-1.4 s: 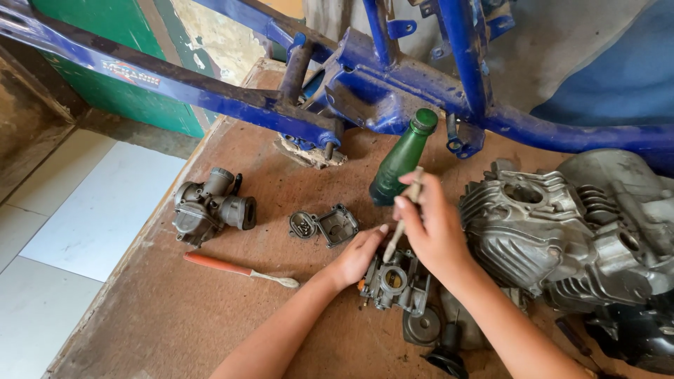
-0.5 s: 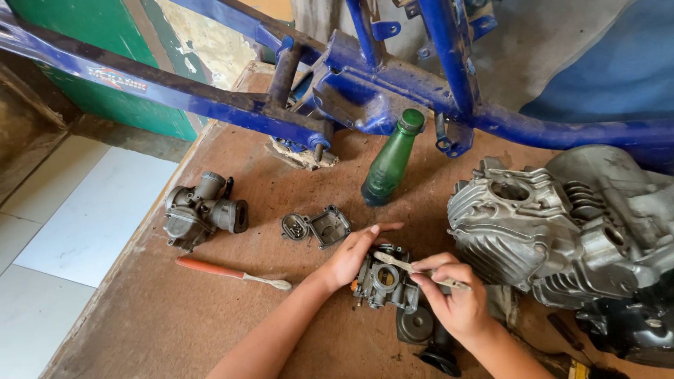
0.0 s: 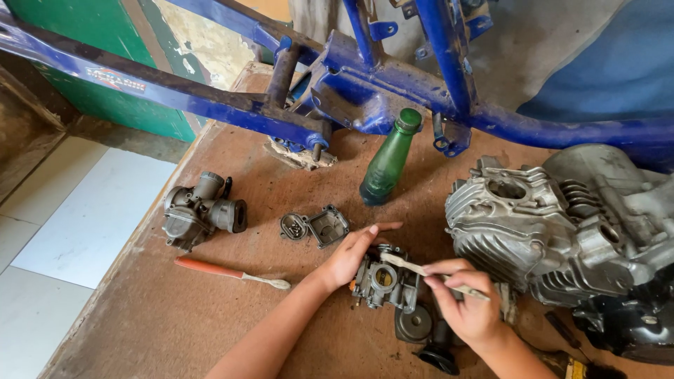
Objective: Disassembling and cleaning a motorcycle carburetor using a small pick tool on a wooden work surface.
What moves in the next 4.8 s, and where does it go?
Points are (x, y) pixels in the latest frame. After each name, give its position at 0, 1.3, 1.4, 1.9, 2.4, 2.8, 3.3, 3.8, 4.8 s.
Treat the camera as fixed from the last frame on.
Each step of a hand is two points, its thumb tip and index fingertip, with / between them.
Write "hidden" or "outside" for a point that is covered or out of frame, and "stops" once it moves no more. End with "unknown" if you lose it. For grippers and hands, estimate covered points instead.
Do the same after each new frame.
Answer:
beige toothbrush: (434, 277) (406, 232) (405, 231) (416, 240) (391, 214) (415, 223) (404, 220) (415, 235) (431, 265)
right hand: (429, 283)/(450, 278) (395, 235)/(397, 227) (394, 236)/(396, 227) (410, 233)/(407, 222) (383, 215)/(378, 199) (404, 212)/(400, 193) (392, 211)/(391, 196) (417, 218)/(418, 200) (435, 257)/(449, 251)

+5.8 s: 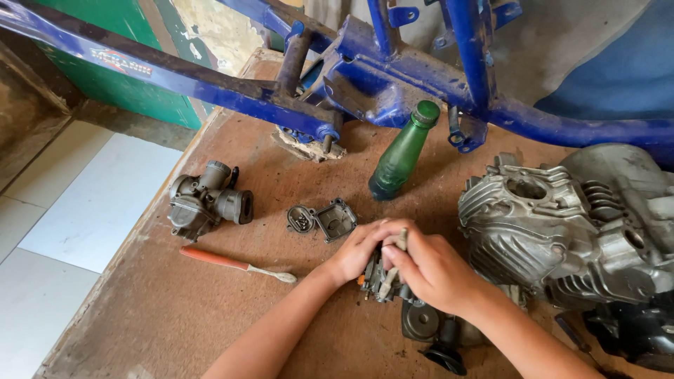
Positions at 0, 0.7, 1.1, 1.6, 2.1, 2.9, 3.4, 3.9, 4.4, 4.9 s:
beige toothbrush: (394, 265) (462, 304) (465, 309) (462, 310) (456, 314) (475, 304) (405, 322) (411, 328) (466, 331) (445, 311)
left hand: (385, 224)/(402, 243) (384, 222)/(409, 225) stops
right hand: (388, 248)/(378, 237) (460, 304)/(485, 300) (465, 316)/(486, 308) (457, 316)/(485, 310) (452, 321)/(477, 315) (471, 309)/(495, 306) (407, 352)/(417, 359) (419, 368)/(419, 344) (455, 336)/(480, 333) (442, 319)/(462, 313)

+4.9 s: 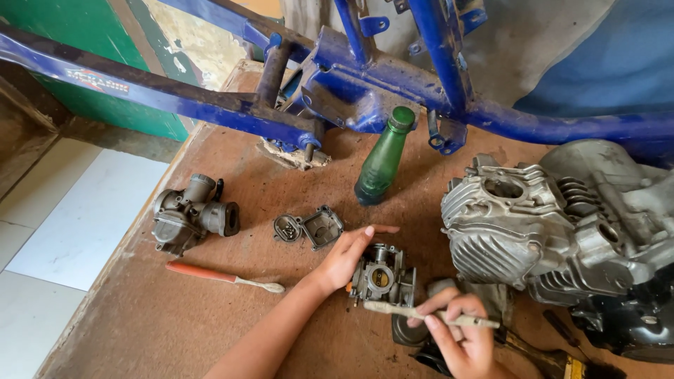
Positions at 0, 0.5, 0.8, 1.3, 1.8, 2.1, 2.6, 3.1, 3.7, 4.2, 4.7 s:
beige toothbrush: (431, 315) (434, 315) (429, 321) (415, 289) (367, 340) (424, 332) (404, 278) (374, 307) (409, 291) (442, 306) (426, 278)
right hand: (429, 323)/(447, 316) (427, 321)/(448, 318) (424, 327)/(443, 325) (396, 297)/(415, 289) (359, 373)/(366, 362) (414, 338)/(433, 337) (400, 283)/(400, 241) (371, 317)/(360, 296) (410, 295)/(406, 276) (435, 313)/(448, 306) (425, 284)/(419, 260)

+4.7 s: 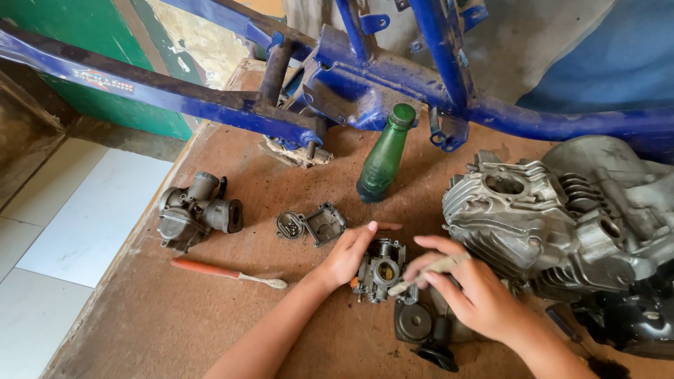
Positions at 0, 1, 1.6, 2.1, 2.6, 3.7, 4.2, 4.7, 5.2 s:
beige toothbrush: (429, 273) (430, 274) (419, 326) (422, 330) (460, 306) (444, 273) (441, 282) (475, 296) (375, 299)
open carburetor body with brass throttle plate: (385, 272) (383, 278) (384, 283) (384, 285) (384, 285) (387, 290) (386, 292) (384, 288) (381, 267)
left hand: (372, 224)/(397, 230) (369, 227)/(396, 223) (377, 235)/(398, 228) (379, 238)/(400, 234) (379, 238)/(400, 233) (383, 243)/(394, 211) (383, 246)/(393, 210) (379, 239)/(390, 209) (366, 229)/(383, 206)
right hand: (428, 279)/(421, 255) (428, 285)/(436, 279) (407, 335)/(421, 334) (408, 339)/(420, 337) (447, 307)/(453, 301) (431, 273)/(425, 263) (427, 285)/(425, 278) (452, 291)/(457, 280) (368, 294)/(354, 280)

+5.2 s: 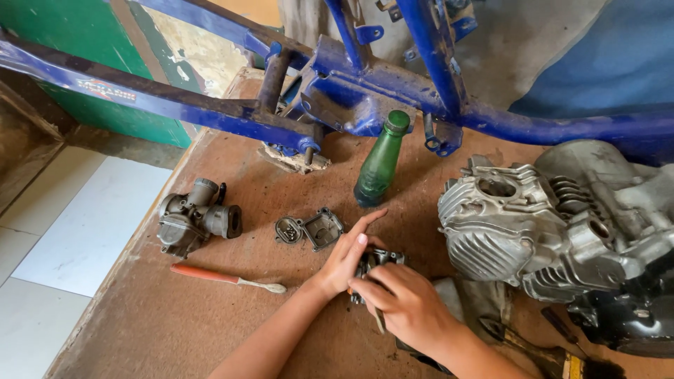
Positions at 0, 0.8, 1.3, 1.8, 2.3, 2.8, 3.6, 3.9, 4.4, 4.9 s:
beige toothbrush: (374, 302) (437, 302) (428, 304) (432, 315) (437, 317) (442, 321) (423, 338) (436, 341) (474, 331) (481, 332)
open carburetor body with brass throttle plate: (379, 271) (383, 273) (386, 270) (387, 277) (389, 278) (389, 274) (389, 273) (390, 275) (392, 282) (389, 280)
left hand: (365, 234)/(382, 211) (362, 227)/(384, 215) (371, 232)/(389, 223) (375, 234)/(392, 227) (376, 234)/(392, 224) (373, 232)/(387, 222) (372, 232)/(388, 224) (374, 233)/(387, 225) (385, 247)/(393, 226) (385, 249)/(386, 214)
right hand: (367, 297)/(353, 283) (424, 305)/(416, 290) (420, 317)/(411, 298) (426, 332)/(420, 316) (427, 324)/(423, 313) (430, 325)/(425, 311) (414, 353)/(416, 344) (427, 351)/(428, 343) (459, 333)/(450, 327) (467, 331)/(457, 323)

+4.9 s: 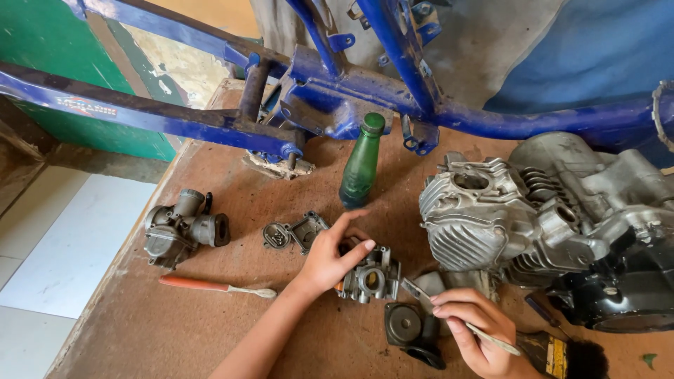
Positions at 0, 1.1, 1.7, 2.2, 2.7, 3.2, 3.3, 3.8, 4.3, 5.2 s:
beige toothbrush: (460, 320) (374, 308) (370, 302) (384, 278) (373, 300) (367, 293) (365, 299) (370, 306) (381, 322) (383, 284)
open carburetor body with brass throttle plate: (372, 277) (364, 261) (366, 263) (366, 258) (365, 250) stops
left hand: (366, 247)/(367, 213) (327, 220)/(344, 205) (339, 227)/(349, 207) (339, 231)/(348, 207) (335, 220)/(345, 204) (336, 219)/(347, 207) stops
right hand: (447, 320)/(438, 313) (365, 315)/(358, 296) (365, 314)/(357, 293) (377, 287)/(368, 273) (368, 307)/(359, 292) (367, 295)/(354, 282) (364, 307)/(354, 292) (364, 313)/(360, 303) (377, 333)/(368, 321) (369, 289)/(375, 282)

